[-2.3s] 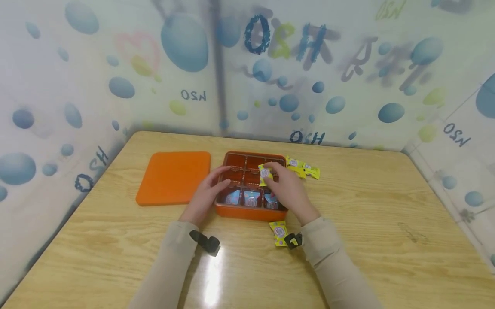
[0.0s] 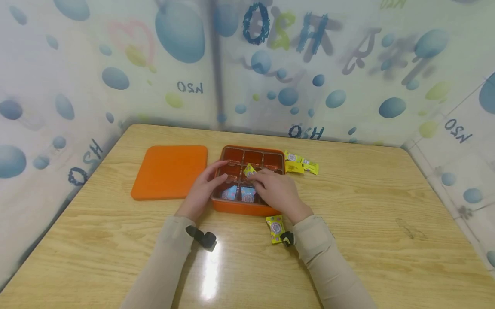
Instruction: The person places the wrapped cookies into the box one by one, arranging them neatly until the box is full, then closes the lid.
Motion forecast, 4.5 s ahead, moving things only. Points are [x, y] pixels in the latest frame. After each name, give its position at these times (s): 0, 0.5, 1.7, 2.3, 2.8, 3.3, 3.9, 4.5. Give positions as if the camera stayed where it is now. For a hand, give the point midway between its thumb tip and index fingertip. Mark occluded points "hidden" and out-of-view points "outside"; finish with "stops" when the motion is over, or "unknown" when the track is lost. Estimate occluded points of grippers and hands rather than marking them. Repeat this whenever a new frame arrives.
right hand: [246, 181] [245, 184] [246, 186] [247, 187] [247, 186] [248, 186] [250, 183] [243, 196]

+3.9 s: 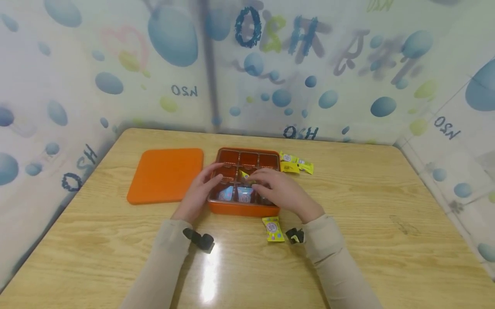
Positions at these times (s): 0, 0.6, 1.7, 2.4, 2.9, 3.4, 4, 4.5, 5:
yellow wrapped cookie: [273, 229] [273, 229] [274, 232] [256, 233] [253, 233] [253, 234] [249, 231] [245, 234] [242, 237]
right hand: [246, 184] [238, 196] [260, 225] [251, 231] [247, 233] [249, 235] [246, 231] [241, 232] [241, 237]

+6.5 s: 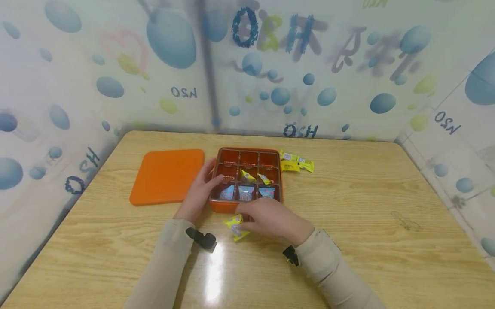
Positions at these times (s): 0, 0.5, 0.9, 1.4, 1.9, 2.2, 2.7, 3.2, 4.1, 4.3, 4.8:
yellow wrapped cookie: [237, 227] [234, 214] [239, 195] [243, 183] [240, 174] [238, 170] [241, 174] [234, 170] [229, 175] stops
right hand: [233, 226] [232, 211] [239, 193] [244, 181] [243, 174] [244, 170] [246, 169] [241, 171] [232, 177] stops

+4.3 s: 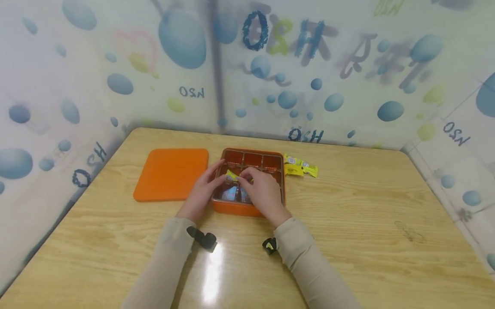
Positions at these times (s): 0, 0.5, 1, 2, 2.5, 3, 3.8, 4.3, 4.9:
right hand: [235, 178] [234, 179] [232, 180] [230, 179] [229, 182] [228, 182] [240, 170] [257, 158] [272, 158]

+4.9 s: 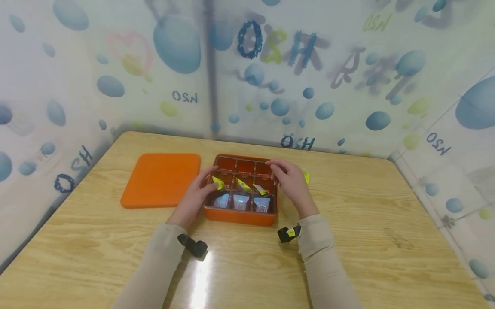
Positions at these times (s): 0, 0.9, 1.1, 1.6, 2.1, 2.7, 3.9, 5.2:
yellow wrapped cookie: hidden [285, 176] [285, 177] [285, 178] [285, 180] [285, 181] [284, 189] [290, 179]
right hand: [265, 164] [284, 171] [282, 175] [278, 178] [279, 182] [280, 181] [277, 188] [286, 174]

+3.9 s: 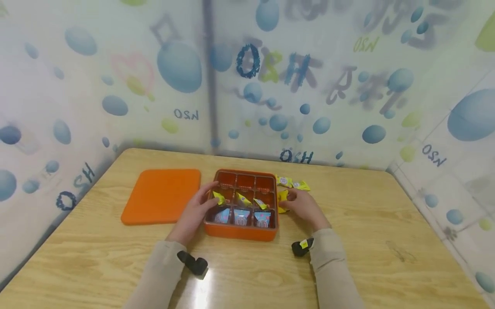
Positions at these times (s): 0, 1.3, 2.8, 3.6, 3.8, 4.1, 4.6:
yellow wrapped cookie: [284, 201] [290, 191] [292, 182] [291, 180] [290, 178] [290, 176] [281, 174]
right hand: [278, 201] [286, 187] [286, 187] [286, 187] [287, 184] [288, 180] [282, 178]

